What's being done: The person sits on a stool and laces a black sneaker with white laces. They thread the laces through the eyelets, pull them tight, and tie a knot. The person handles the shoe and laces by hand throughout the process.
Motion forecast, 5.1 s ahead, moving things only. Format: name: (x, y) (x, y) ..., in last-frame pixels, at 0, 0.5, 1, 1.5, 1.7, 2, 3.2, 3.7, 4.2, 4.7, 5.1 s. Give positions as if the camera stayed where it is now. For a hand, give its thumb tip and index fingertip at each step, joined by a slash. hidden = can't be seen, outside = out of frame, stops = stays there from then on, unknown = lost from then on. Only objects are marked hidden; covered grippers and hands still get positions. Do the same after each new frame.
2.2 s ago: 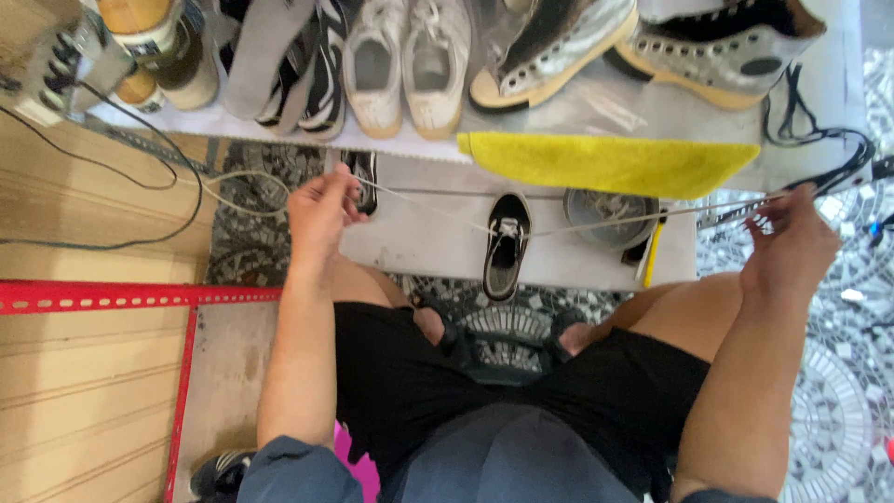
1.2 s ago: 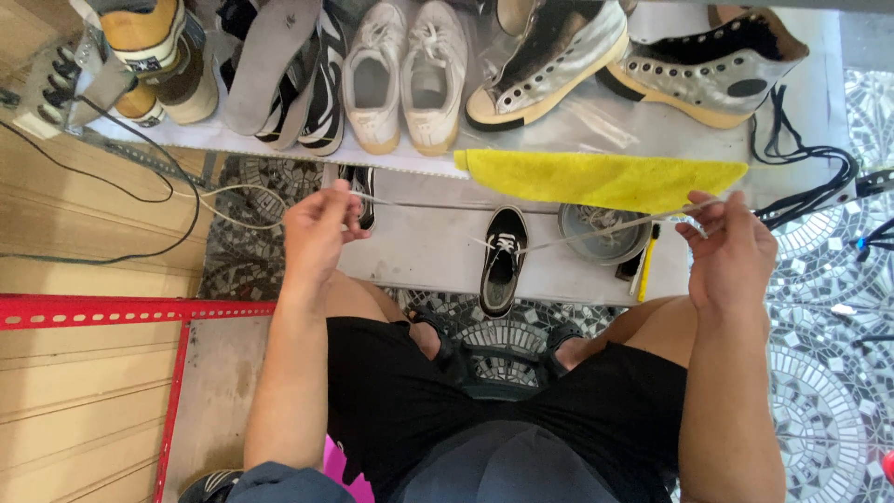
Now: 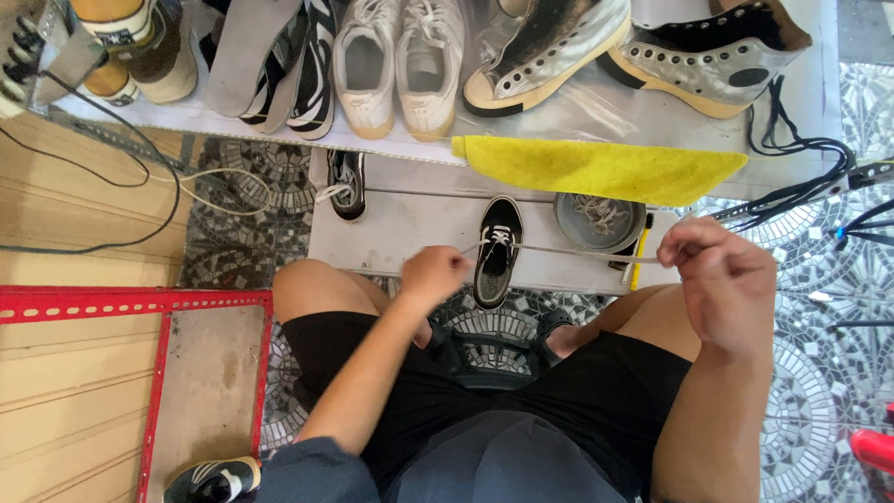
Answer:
left hand: (471, 261)/(466, 270) (497, 254)/(493, 248) (485, 246)/(487, 246) (479, 247)/(485, 245) (479, 250)/(485, 248) (480, 255)/(484, 249) (475, 257)/(481, 247) (479, 261)/(483, 248) (482, 245)/(483, 247) stops
right hand: (706, 254)/(672, 246) (587, 248)/(587, 233) (530, 225)/(530, 226) (501, 240)/(500, 245) (510, 236)/(510, 243) (505, 244)/(507, 245) (495, 251)/(497, 251) (492, 247)/(495, 249) stops

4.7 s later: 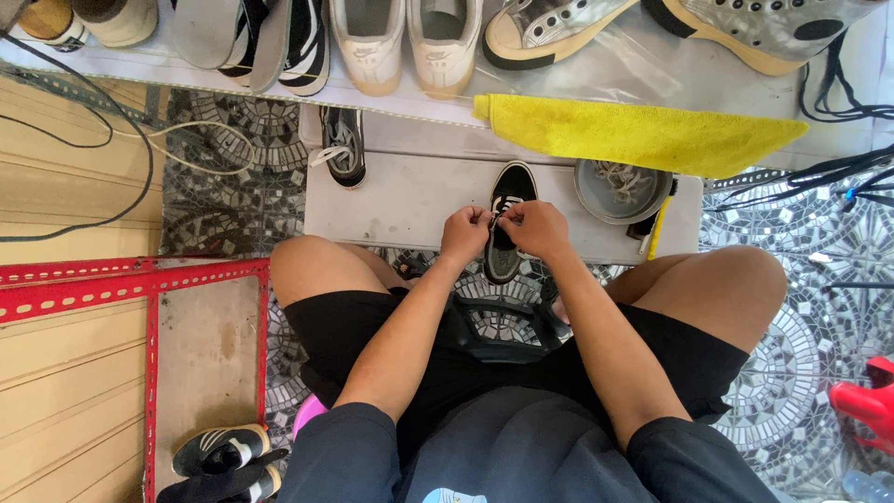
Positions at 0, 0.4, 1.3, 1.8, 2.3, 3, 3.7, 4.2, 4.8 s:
right hand: (503, 220)/(503, 220) (504, 219)/(505, 222) (505, 218)/(507, 221) (506, 218)/(510, 222) (532, 210)/(532, 218) (548, 195)/(550, 206) (545, 204)/(548, 205) stops

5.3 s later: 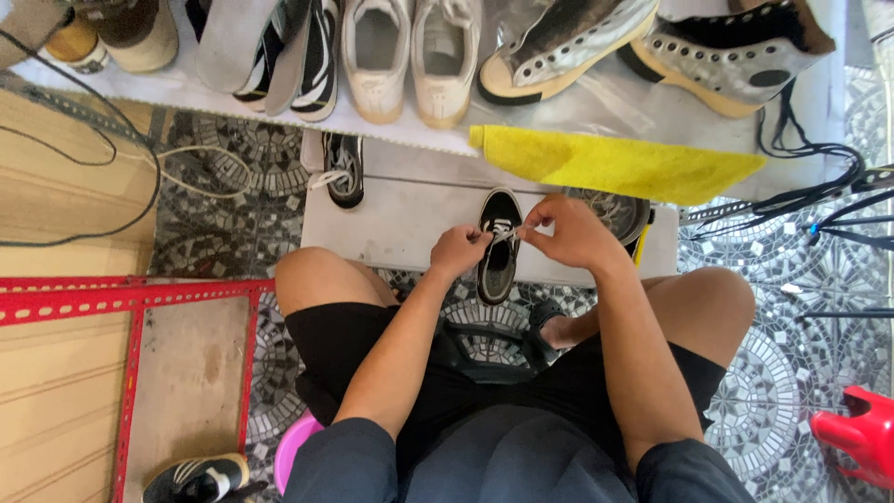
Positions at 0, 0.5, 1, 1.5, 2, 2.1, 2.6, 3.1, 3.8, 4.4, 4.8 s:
black low-top sneaker: (499, 246) (497, 246) (503, 245) (503, 245) (504, 244) (503, 245) (504, 245) (503, 243) (505, 244) (513, 248) (519, 253)
left hand: (491, 234)/(481, 240) (482, 234)/(478, 243) (478, 241)/(477, 242) (487, 234)/(483, 248) (487, 235)/(483, 239) (490, 231)/(487, 240) (481, 237)/(479, 239) (488, 233)/(483, 237) (488, 231)/(484, 237) (490, 241)/(489, 249) (506, 243)/(501, 258)
right hand: (524, 236)/(528, 232) (532, 223)/(534, 226) (529, 231)/(534, 226) (532, 228)/(539, 224) (530, 226)/(534, 222) (530, 227)/(535, 222) (530, 224)/(533, 220) (527, 225)/(527, 220) (533, 213)/(531, 208) (538, 215)/(536, 209) (541, 219)/(550, 215)

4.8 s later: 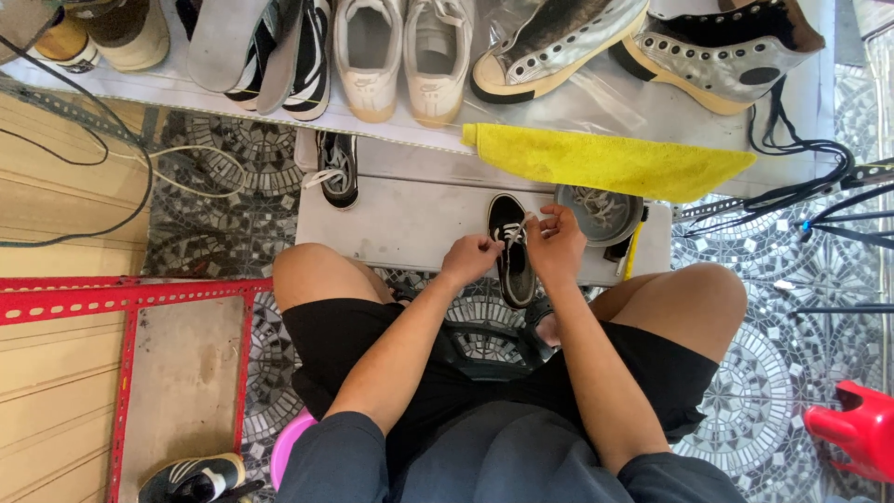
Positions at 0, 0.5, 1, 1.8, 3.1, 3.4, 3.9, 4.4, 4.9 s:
left hand: (499, 241)/(495, 257) (494, 245)/(495, 260) (494, 243)/(492, 253) (491, 242)/(489, 258) (491, 246)/(490, 258) (494, 243)/(493, 249) (473, 258)/(470, 266) (496, 252)/(493, 263) (484, 305)/(485, 311)
right hand: (535, 217)/(543, 213) (530, 215)/(543, 215) (527, 218)/(542, 216) (515, 220)/(524, 228) (509, 232)/(520, 235) (508, 233)/(519, 234) (521, 243)/(526, 237) (517, 244)/(521, 238) (515, 242)/(516, 237)

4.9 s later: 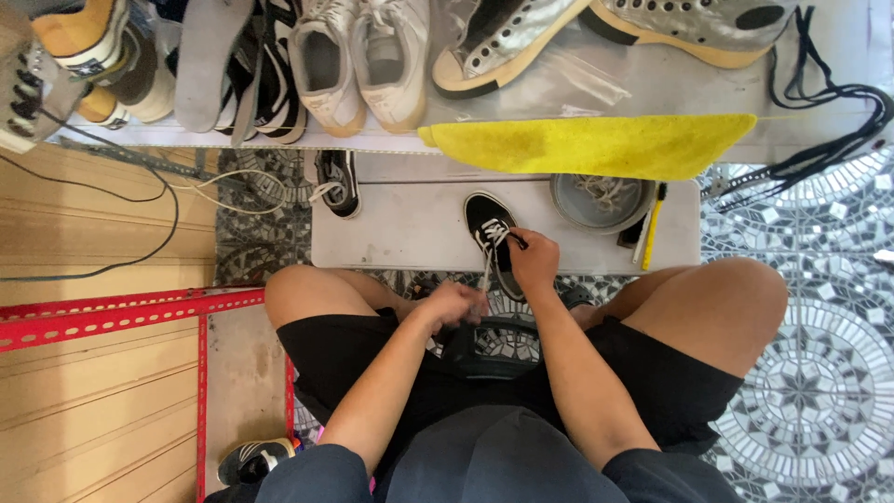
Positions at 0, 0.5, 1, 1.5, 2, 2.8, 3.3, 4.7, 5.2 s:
black low-top sneaker: (494, 245) (495, 245) (496, 246) (495, 246) (493, 250) (475, 255) (472, 257) (469, 250) (469, 250)
white shoelace: (493, 239) (493, 235) (493, 235) (493, 233) (485, 240) (454, 260) (471, 250) (471, 239) (469, 239)
left hand: (479, 302)/(483, 307) (488, 248)/(483, 249) (486, 247)/(482, 254) (485, 245)/(484, 256) (442, 248)/(441, 255) (360, 240)/(382, 259) (470, 240)/(474, 237) (476, 248)/(475, 258) (479, 255)/(478, 259)
right hand: (511, 236)/(513, 229) (510, 237)/(510, 231) (510, 236)/(509, 230) (510, 236)/(510, 230) (506, 242)/(507, 236) (487, 251)/(491, 249) (484, 252)/(486, 250) stops

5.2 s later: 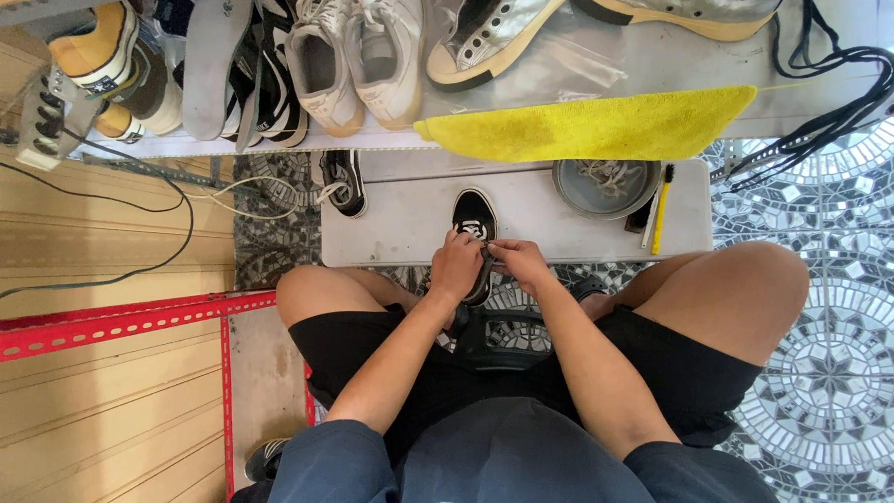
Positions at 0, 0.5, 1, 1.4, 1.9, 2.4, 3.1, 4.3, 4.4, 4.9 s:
left hand: (484, 248)/(483, 252) (475, 246)/(472, 230) (479, 243)/(474, 228) (467, 232)/(463, 230) (453, 231)/(443, 228) (470, 266)/(464, 257) (467, 262)/(462, 259) (467, 240)/(455, 236) (462, 239)/(454, 231) (463, 239)/(466, 233)
right hand: (488, 246)/(488, 243) (486, 248)/(488, 243) (486, 244)/(488, 244) (496, 243)/(491, 247) (510, 236)/(500, 240) (485, 243)/(486, 245) (539, 245)/(546, 249) (485, 250)/(486, 250) (491, 250)/(489, 255) (502, 256)/(495, 267)

